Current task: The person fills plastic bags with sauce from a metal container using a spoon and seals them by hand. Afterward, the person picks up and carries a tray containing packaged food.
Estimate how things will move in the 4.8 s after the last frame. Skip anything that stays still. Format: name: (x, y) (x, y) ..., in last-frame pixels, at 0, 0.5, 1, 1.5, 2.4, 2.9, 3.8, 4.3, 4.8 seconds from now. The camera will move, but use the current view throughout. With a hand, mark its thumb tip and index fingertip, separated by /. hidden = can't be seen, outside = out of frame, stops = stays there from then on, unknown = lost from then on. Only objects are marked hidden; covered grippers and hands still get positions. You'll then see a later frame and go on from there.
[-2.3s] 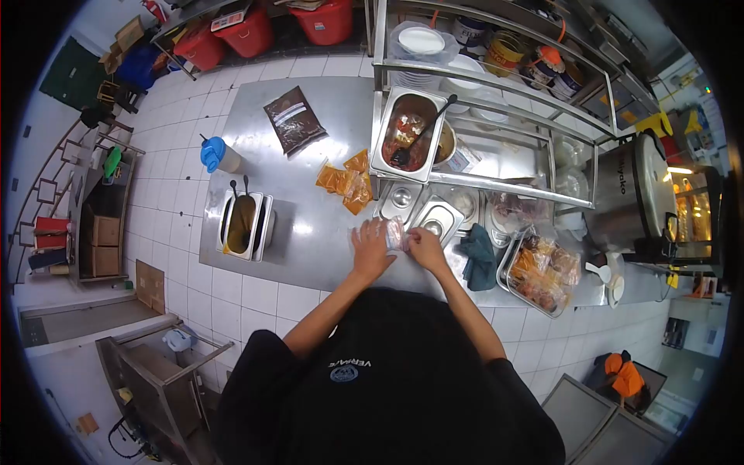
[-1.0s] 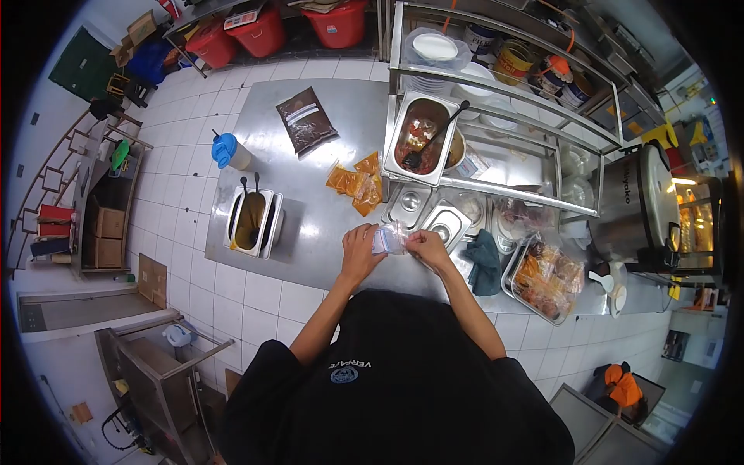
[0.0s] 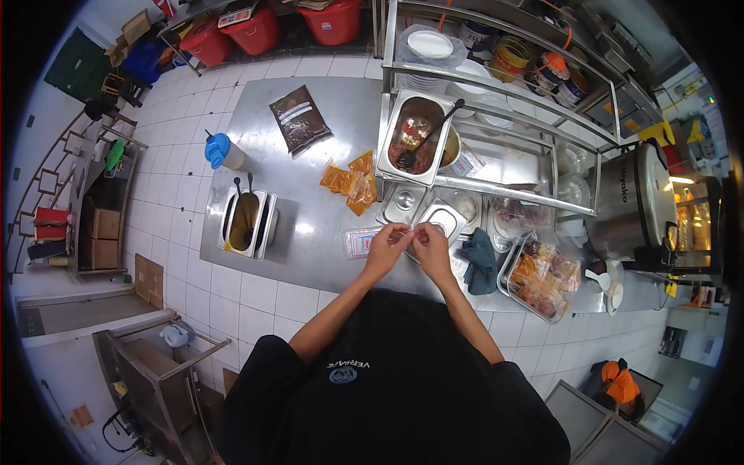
small clear plastic bag: (410, 237) (414, 241) (418, 251) (417, 247) (415, 242) (397, 240) (378, 229) (371, 193) (370, 191)
black long-handled sauce spoon: (429, 135) (429, 135) (429, 135) (429, 135) (429, 135) (429, 135) (424, 124) (408, 147) (436, 150)
left hand: (410, 238)/(409, 228) (413, 238)/(415, 235) (418, 250)/(417, 250) (411, 242)/(406, 245) (409, 250)/(408, 238) (398, 260)/(406, 250) (368, 211)/(386, 211) (363, 179)/(373, 165) (368, 180)/(375, 165)
right hand: (413, 236)/(415, 230) (417, 235)/(419, 231) (422, 243)/(420, 247) (423, 243)/(427, 245) (436, 238)/(426, 242) (421, 217)/(416, 224) (436, 132)/(432, 124) (403, 151)/(409, 152) (464, 138)/(451, 143)

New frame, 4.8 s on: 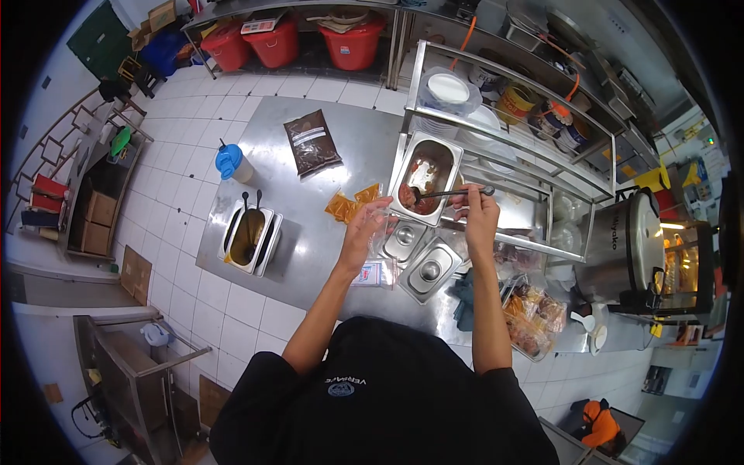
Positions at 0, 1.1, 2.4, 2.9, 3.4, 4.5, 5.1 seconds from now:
small clear plastic bag: (380, 227) (407, 187) (410, 184) (412, 184) (409, 179) (404, 176) (399, 173)
black long-handled sauce spoon: (444, 194) (477, 176) (439, 165) (443, 169) (445, 169) (447, 165) (446, 177)
left hand: (379, 217)/(387, 202) (416, 200)/(407, 171) (427, 193)/(406, 163) (430, 191)/(410, 162) (427, 185)/(408, 160) (421, 176)/(402, 155) (409, 178)/(388, 157)
right hand: (472, 186)/(459, 188) (522, 175)/(505, 175) (440, 164)/(443, 157) (446, 172)/(445, 166) (448, 175)/(448, 169) (455, 178)/(451, 171) (468, 168)/(473, 164)

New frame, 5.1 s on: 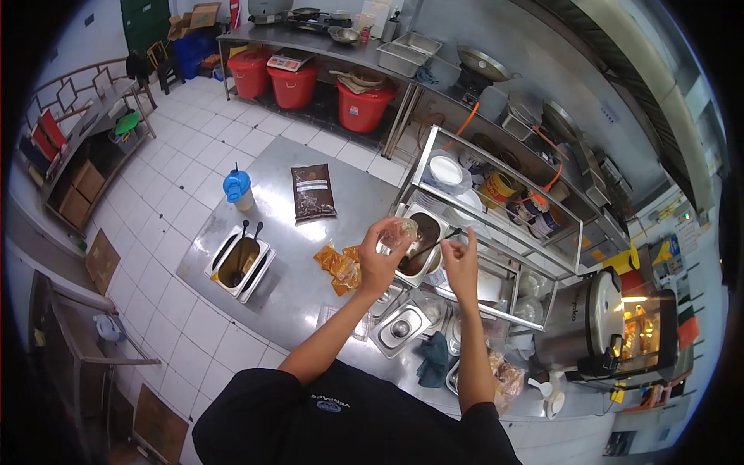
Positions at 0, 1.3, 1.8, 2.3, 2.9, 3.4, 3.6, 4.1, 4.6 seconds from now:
small clear plastic bag: (399, 235) (434, 265) (436, 278) (430, 331) (482, 386) hidden hidden hidden hidden
left hand: (407, 240)/(392, 220) (425, 259)/(427, 253) (436, 265)/(436, 263) (424, 323)/(427, 322) (392, 331)/(394, 313) (404, 346)/(409, 326) (422, 358)/(430, 348) (391, 345)/(398, 321) (348, 336)/(355, 307)
right hand: (454, 240)/(457, 237) (454, 263)/(451, 260) (451, 273)/(449, 269) (444, 334)/(441, 333) (483, 385)/(484, 385) (435, 358)/(447, 352) (429, 362)/(432, 359) (436, 354)/(442, 349) (369, 324)/(372, 323)

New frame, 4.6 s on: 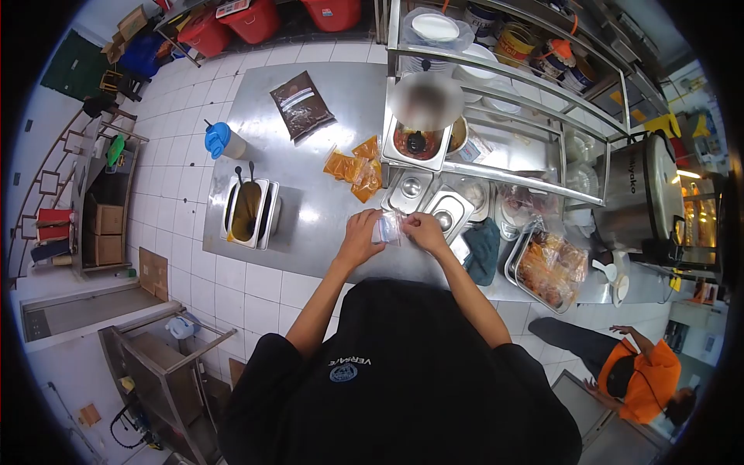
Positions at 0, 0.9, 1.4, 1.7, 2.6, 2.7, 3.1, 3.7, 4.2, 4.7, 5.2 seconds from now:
pack of clear plastic bags with printed label: (385, 229) (366, 221) stops
small clear plastic bag: (399, 228) (415, 231) (416, 241) (418, 243) (418, 231) (418, 229) (423, 227) (402, 246) (405, 267) (389, 238) (374, 180)
black long-handled sauce spoon: (416, 135) (416, 135) (416, 135) (416, 135) (416, 135) (416, 135) (416, 135) (416, 135) (422, 108) (426, 111) (421, 128)
left hand: (384, 246)/(381, 212) (414, 227)/(415, 222) (419, 240)/(419, 241) (421, 240)/(419, 240) (421, 229)/(421, 231) (420, 232)/(422, 231) (420, 230)/(413, 226) (409, 259)/(415, 251) (412, 269)/(419, 261) (386, 221)/(399, 220) (371, 184)/(376, 166)
right hand: (403, 226)/(407, 224) (422, 227)/(422, 222) (423, 236)/(421, 235) (423, 239)/(421, 244) (418, 239)/(414, 235) (427, 229)/(419, 232) (440, 226)/(440, 221) (409, 243)/(402, 245) (422, 81)/(441, 68) (430, 111)/(437, 109) (428, 118)/(428, 119)

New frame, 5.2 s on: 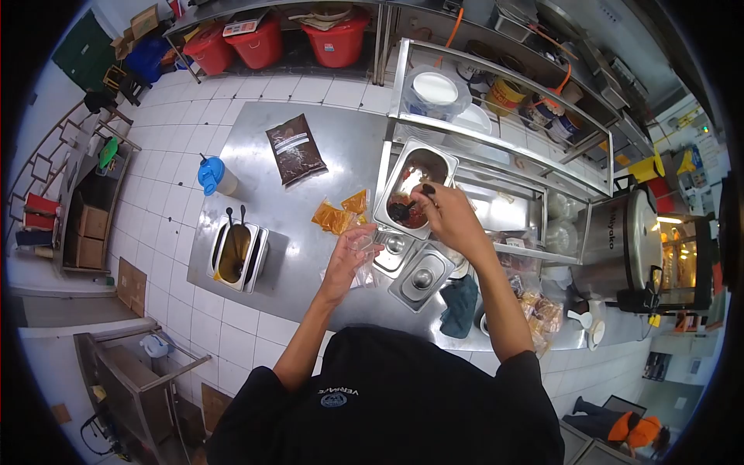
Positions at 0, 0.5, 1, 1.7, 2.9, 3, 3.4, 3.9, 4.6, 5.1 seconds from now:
small clear plastic bag: (364, 246) (362, 242) (360, 235) (375, 235) (382, 218) (382, 215) (382, 220) (380, 234) (367, 222) (362, 219)
black long-handled sauce spoon: (413, 202) (436, 189) (418, 201) (435, 173) (421, 188) (422, 206) (424, 196) (438, 205) (450, 212) (444, 214)
left hand: (361, 251)/(366, 232) (361, 248)/(365, 226) (361, 240)/(359, 220) (383, 244)/(380, 210) (395, 225)/(391, 201) (395, 225)/(392, 201) (397, 229)/(392, 204) (394, 245)/(386, 213) (374, 226)/(374, 204) (358, 213)/(368, 202)
right hand: (421, 195)/(421, 194) (441, 182)/(439, 184) (427, 193)/(428, 193) (444, 183)/(441, 177) (429, 198)/(423, 192) (427, 206)/(420, 200) (417, 198)/(421, 204) (464, 196)/(449, 200) (485, 211)/(467, 211) (478, 210)/(462, 212)

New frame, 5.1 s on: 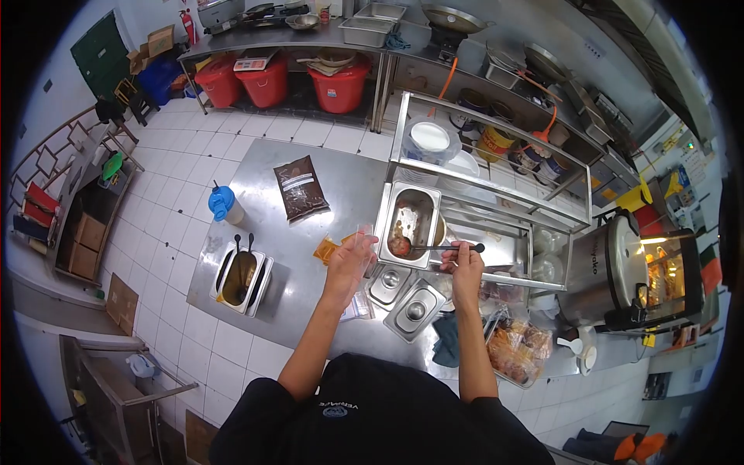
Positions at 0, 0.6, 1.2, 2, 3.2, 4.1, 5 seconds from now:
small clear plastic bag: (365, 248) (395, 230) (395, 231) (399, 232) (397, 232) (389, 226) (407, 241)
black long-handled sauce spoon: (436, 248) (465, 216) (457, 220) (425, 210) (423, 215) (440, 208) (423, 205)
left hand: (363, 242)/(371, 233) (402, 243)/(392, 214) (407, 241)/(396, 211) (410, 242)/(396, 214) (410, 237)/(398, 211) (401, 233)/(386, 210) (415, 248)/(395, 216)
right hand: (466, 242)/(452, 245) (508, 214)/(491, 215) (494, 213)/(479, 215) (427, 210)/(429, 207) (428, 223)/(425, 215) (449, 212)/(450, 206) (438, 238)/(440, 233)

